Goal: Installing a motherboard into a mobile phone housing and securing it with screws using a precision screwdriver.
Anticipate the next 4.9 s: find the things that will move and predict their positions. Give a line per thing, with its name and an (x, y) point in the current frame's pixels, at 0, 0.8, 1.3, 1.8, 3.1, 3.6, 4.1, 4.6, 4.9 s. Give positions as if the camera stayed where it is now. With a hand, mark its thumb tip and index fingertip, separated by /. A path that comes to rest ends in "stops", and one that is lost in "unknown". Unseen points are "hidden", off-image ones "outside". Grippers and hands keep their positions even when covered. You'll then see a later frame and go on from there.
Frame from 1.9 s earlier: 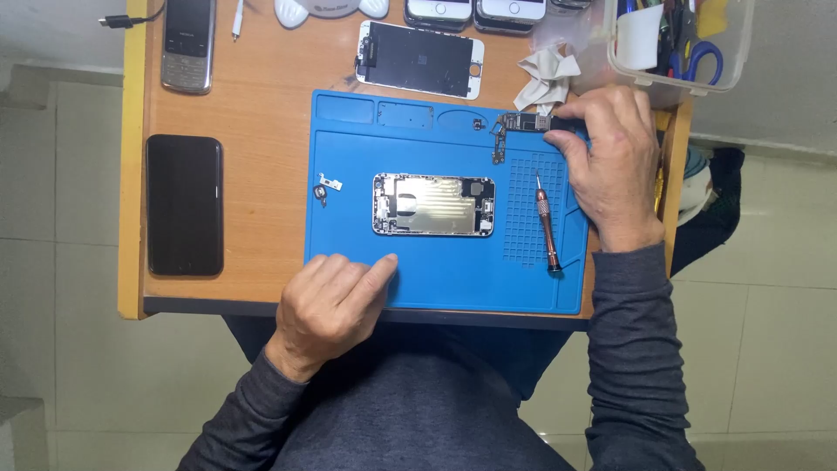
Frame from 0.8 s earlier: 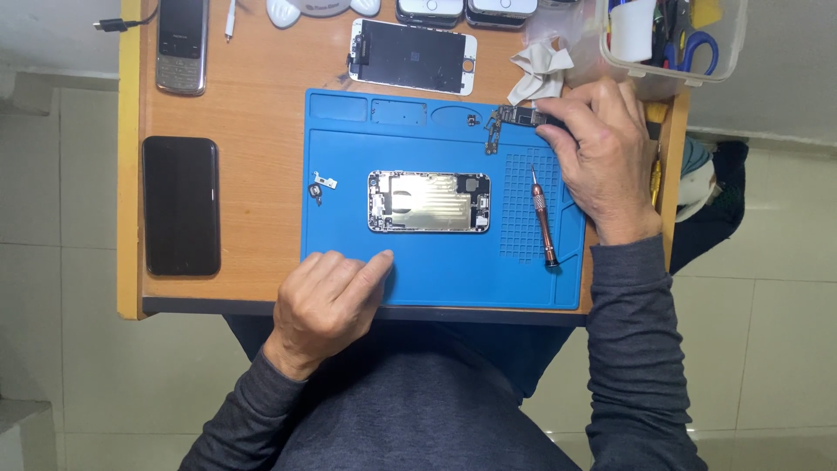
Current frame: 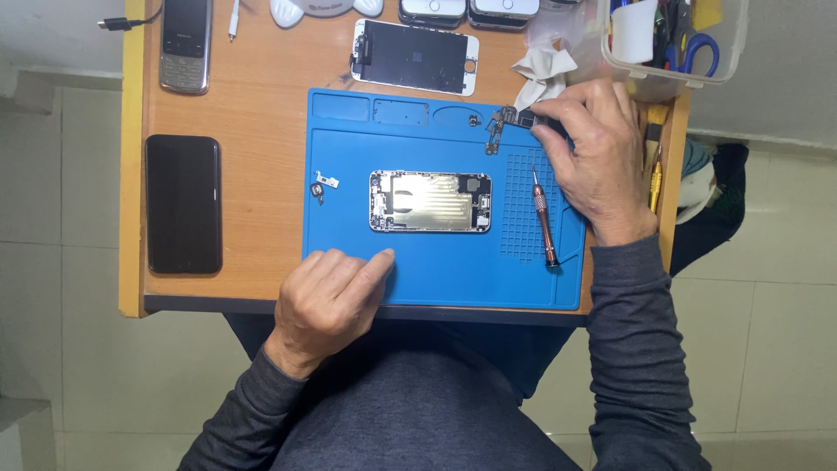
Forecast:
phone motherboard: (523, 119) (547, 101) (475, 132) (382, 185) (394, 182) (389, 184) (418, 182) stops
metal tweezers: hidden hidden hidden (587, 220) (587, 220) (587, 220) (596, 211) (603, 205) (607, 205)
left hand: (380, 264)/(387, 254) (381, 263)/(386, 255) (375, 262)/(384, 251) (374, 263)/(381, 254) (373, 258)/(382, 249) (377, 249)/(374, 234) (377, 245)/(374, 228) stops
right hand: (537, 125)/(539, 108) (557, 123)/(562, 101) (488, 148)/(492, 118) (397, 188)/(389, 173) (410, 181)/(401, 170) (399, 187)/(395, 179) (499, 186)/(499, 181) (600, 219)/(612, 205) (609, 216)/(616, 204)

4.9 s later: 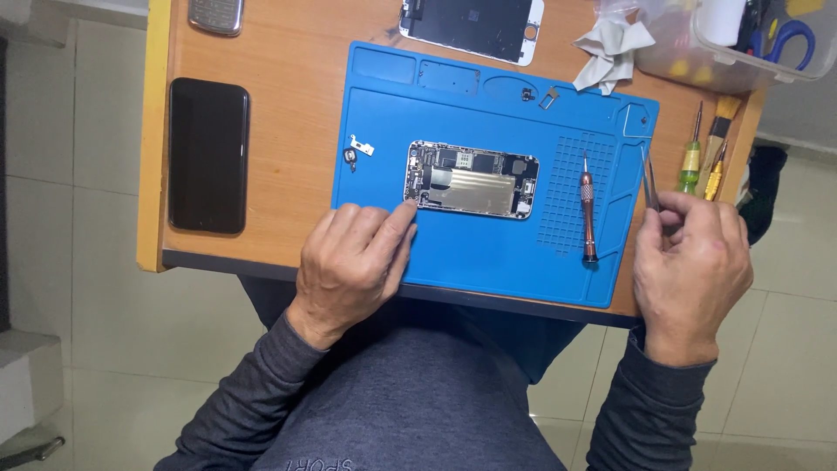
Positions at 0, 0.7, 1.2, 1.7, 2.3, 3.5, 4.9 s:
metal tweezers: (654, 201) (474, 224) (454, 215) (454, 215) (454, 214) (636, 226) (651, 215)
left hand: (410, 221)/(411, 202) (413, 220)/(417, 204) (411, 221)/(418, 203) (412, 221)/(417, 204) (411, 221)/(418, 205) (436, 220)/(434, 206) (418, 218)/(406, 211)
right hand: (655, 213)/(665, 202) (481, 239)/(477, 210) (467, 227)/(448, 197) (463, 225)/(446, 197) (463, 221)/(448, 195) (640, 230)/(649, 206) (641, 218)/(654, 201)

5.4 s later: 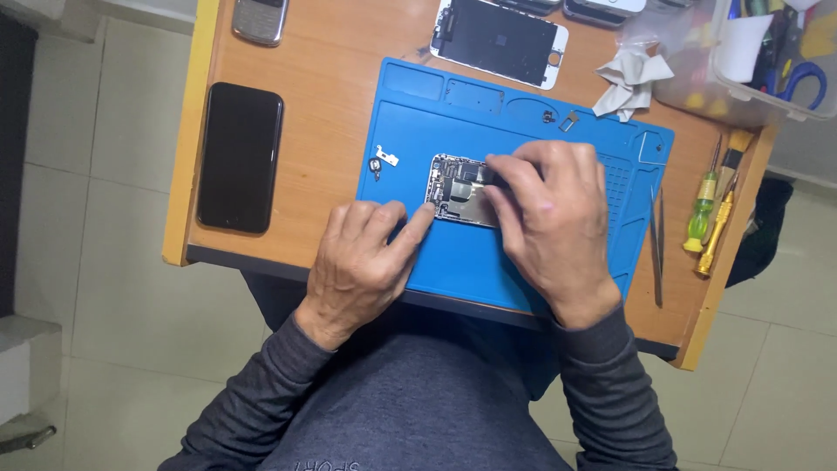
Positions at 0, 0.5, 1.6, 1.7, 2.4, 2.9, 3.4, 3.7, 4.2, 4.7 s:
phone motherboard: (475, 173) (470, 174) (473, 173) (474, 173) (485, 153) stops
copper precision screwdriver: (601, 231) (601, 231) (601, 231) (601, 231) (601, 231) (601, 231) (610, 231) (638, 229) (669, 90) (590, 57)
left hand: (414, 227)/(426, 206) (419, 229)/(431, 208) (420, 230)/(432, 210) (420, 229)/(432, 209) (418, 231)/(430, 211) (461, 230)/(472, 172) (486, 191)/(488, 133) (494, 213)/(511, 151) (688, 349)/(711, 339) (657, 315)/(670, 314)
right hand: (489, 184)/(494, 160) (480, 173)/(479, 162) (460, 209)/(443, 207) (453, 205)/(440, 207) (545, 246)/(524, 228) (589, 266)/(612, 236) (599, 264)/(609, 231) (637, 255)/(658, 227) (662, 73)/(695, 44) (583, 82)/(607, 58)

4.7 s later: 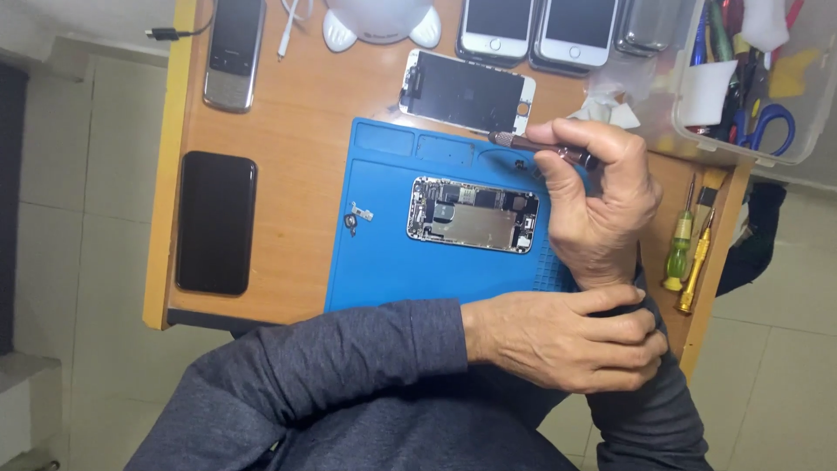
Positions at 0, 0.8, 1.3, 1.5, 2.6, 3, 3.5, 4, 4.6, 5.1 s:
copper precision screwdriver: (539, 147) (578, 165) (557, 164) (550, 165) (532, 167) (546, 165) (556, 167) (555, 165) (551, 167) (552, 175)
left hand: (632, 368)/(646, 365) (448, 185)/(462, 132) (462, 219)/(467, 147) (460, 211)/(454, 145) (403, 130)/(422, 120) (436, 142)/(439, 143) (452, 149)/(460, 158) (455, 148)/(467, 160) (460, 148)/(459, 163) (452, 142)/(457, 159)
right hand: (543, 149)/(565, 127) (575, 141)/(593, 121) (554, 143)/(571, 125) (550, 145)/(565, 126) (539, 150)/(549, 132) (560, 139)/(579, 124) (582, 138)/(594, 131) (581, 134)/(595, 133) (568, 143)/(588, 137) (572, 155)/(592, 142)

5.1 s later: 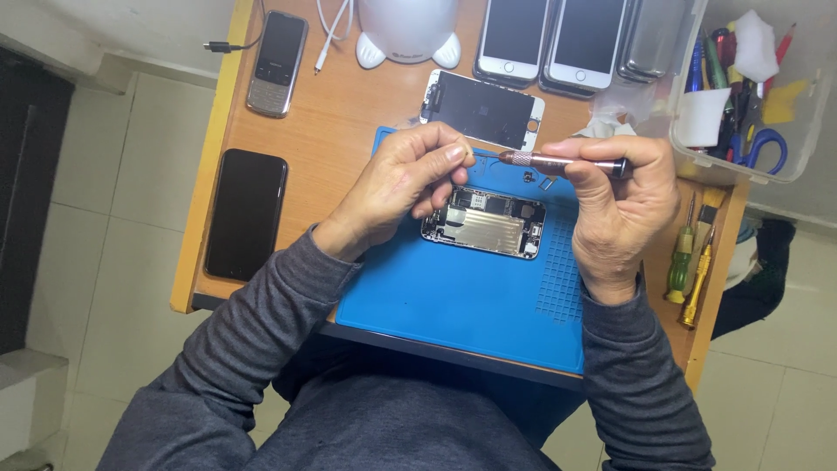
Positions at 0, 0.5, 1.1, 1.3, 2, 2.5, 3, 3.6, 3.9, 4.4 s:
copper precision screwdriver: (552, 162) (548, 164) (549, 164) (552, 161) (551, 163) (552, 162) (550, 164) (550, 164) (550, 159) (532, 176)
tiny screw: (471, 154) (470, 155) (471, 157) (472, 156) (472, 157) (473, 156) (471, 157) (472, 157) (471, 157) (460, 178)
left hand: (465, 148)/(469, 164) (465, 151)/(469, 166) (467, 152)/(467, 166) (461, 147)/(469, 168) (467, 150)/(470, 167) (465, 150)/(469, 166) (466, 152)/(470, 166) (468, 152)/(469, 168) (463, 149)/(472, 168) (444, 135)/(439, 140)
right hand: (573, 157)/(592, 148) (567, 159)/(587, 153) (566, 156)/(586, 153) (574, 152)/(590, 149) (568, 153)/(589, 147) (570, 157)/(592, 150) (565, 156)/(585, 152) (566, 153)/(586, 151) (577, 151)/(589, 144) (551, 168)/(569, 160)

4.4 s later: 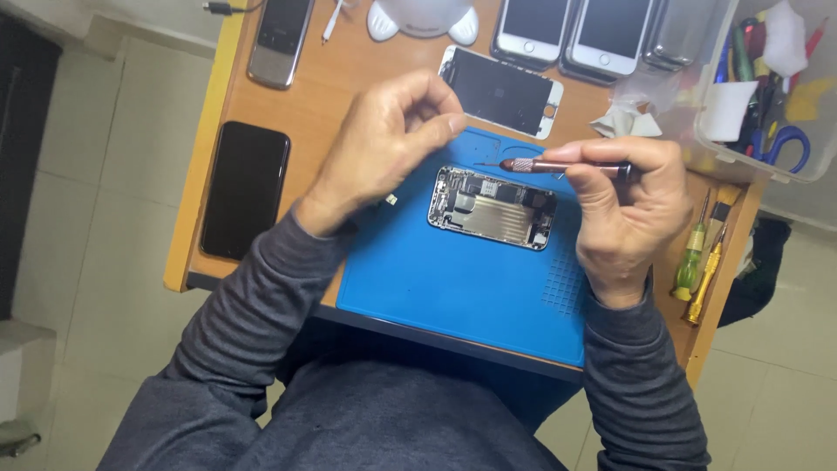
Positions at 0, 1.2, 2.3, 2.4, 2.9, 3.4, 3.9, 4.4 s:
copper precision screwdriver: (553, 166) (486, 188) (458, 185) (458, 185) (466, 183) (472, 180) (477, 182) (527, 159)
left hand: (461, 118)/(455, 123) (420, 158)/(427, 160) (429, 155)/(426, 154) (433, 147)/(428, 147) (452, 113)/(438, 116) (452, 114)/(436, 117) (449, 114)/(435, 118) (451, 131)/(445, 129)
right hand: (575, 158)/(594, 151) (487, 187)/(501, 157) (467, 175)/(467, 177) (462, 178)/(476, 184) (467, 187)/(483, 178) (467, 182)/(479, 158) (463, 185)/(478, 167) (519, 144)/(563, 159)

